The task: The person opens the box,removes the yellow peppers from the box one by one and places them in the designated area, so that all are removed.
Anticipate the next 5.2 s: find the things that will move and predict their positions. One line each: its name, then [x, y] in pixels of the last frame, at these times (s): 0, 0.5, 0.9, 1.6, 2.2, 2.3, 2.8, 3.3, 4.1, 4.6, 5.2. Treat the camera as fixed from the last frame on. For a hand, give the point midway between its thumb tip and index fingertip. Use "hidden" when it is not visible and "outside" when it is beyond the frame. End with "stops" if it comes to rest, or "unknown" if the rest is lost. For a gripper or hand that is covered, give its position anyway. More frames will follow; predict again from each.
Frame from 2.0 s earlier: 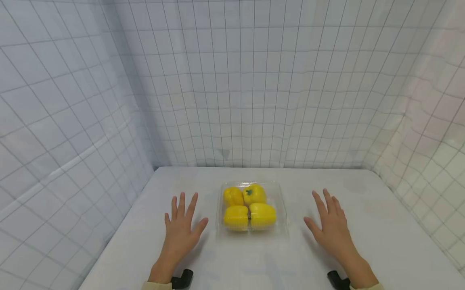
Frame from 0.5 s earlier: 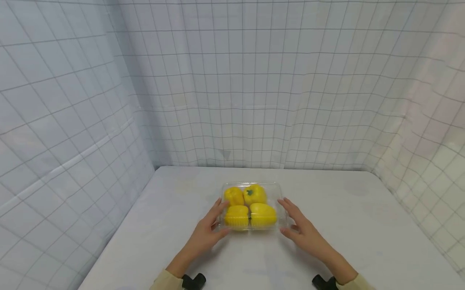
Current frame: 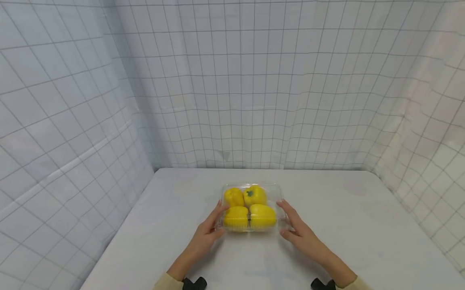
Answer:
clear plastic box lid: [252, 206] [252, 206] [252, 206] [253, 205] [253, 199] [253, 197] [253, 183] [253, 170] [253, 161] [253, 165] [253, 172]
left hand: [219, 218] [219, 217] [219, 217] [217, 210] [217, 202] [217, 199] [214, 185] [212, 181] [216, 176] [218, 182] [219, 185]
right hand: [271, 216] [274, 214] [274, 215] [278, 211] [278, 203] [279, 200] [279, 186] [283, 179] [275, 175] [273, 179] [272, 182]

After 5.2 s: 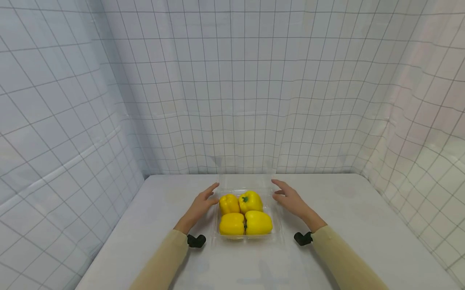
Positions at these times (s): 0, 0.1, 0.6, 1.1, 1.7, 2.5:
left hand: [211, 191] [211, 191] [212, 192] [210, 193] [209, 205] [211, 209]
right hand: [264, 187] [264, 188] [264, 189] [265, 187] [250, 189] [239, 197]

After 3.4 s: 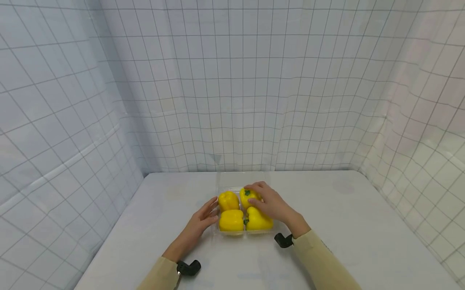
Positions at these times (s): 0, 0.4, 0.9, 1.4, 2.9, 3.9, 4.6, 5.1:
yellow bell pepper: [250, 198] [251, 197] [251, 194] [255, 191] [277, 180] [289, 188] [292, 191] [292, 193]
right hand: [239, 194] [240, 193] [241, 190] [244, 186] [269, 173] [281, 180] [284, 184] [285, 183]

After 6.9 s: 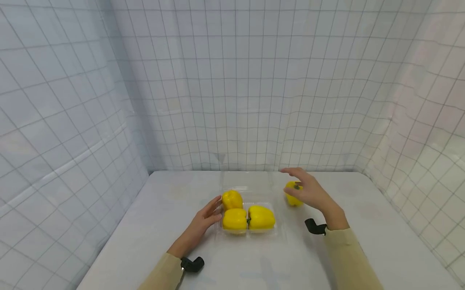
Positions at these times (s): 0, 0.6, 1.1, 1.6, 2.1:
right hand: [274, 180] [262, 187] [252, 196] [246, 204] [240, 214]

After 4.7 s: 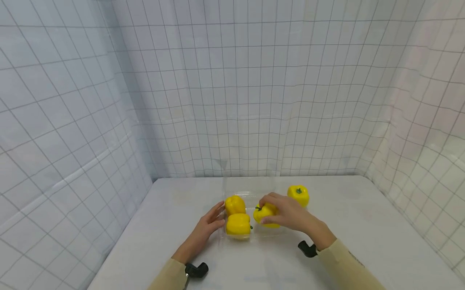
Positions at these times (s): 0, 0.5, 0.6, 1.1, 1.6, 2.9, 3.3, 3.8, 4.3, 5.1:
yellow bell pepper: [267, 215] [269, 213] [270, 213] [275, 207] [283, 203] [305, 206] [305, 210] [303, 213] stops
right hand: [253, 216] [258, 215] [259, 214] [265, 211] [275, 207] [297, 205] [297, 209] [296, 212] [295, 214] [300, 215]

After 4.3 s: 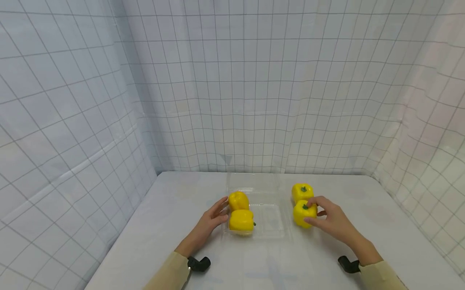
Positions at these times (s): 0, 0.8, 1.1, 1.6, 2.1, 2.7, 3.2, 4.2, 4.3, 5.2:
right hand: [298, 212] [304, 213] [304, 215] [305, 214] [305, 214] [304, 213] [302, 207] [285, 201] [283, 201] [258, 202]

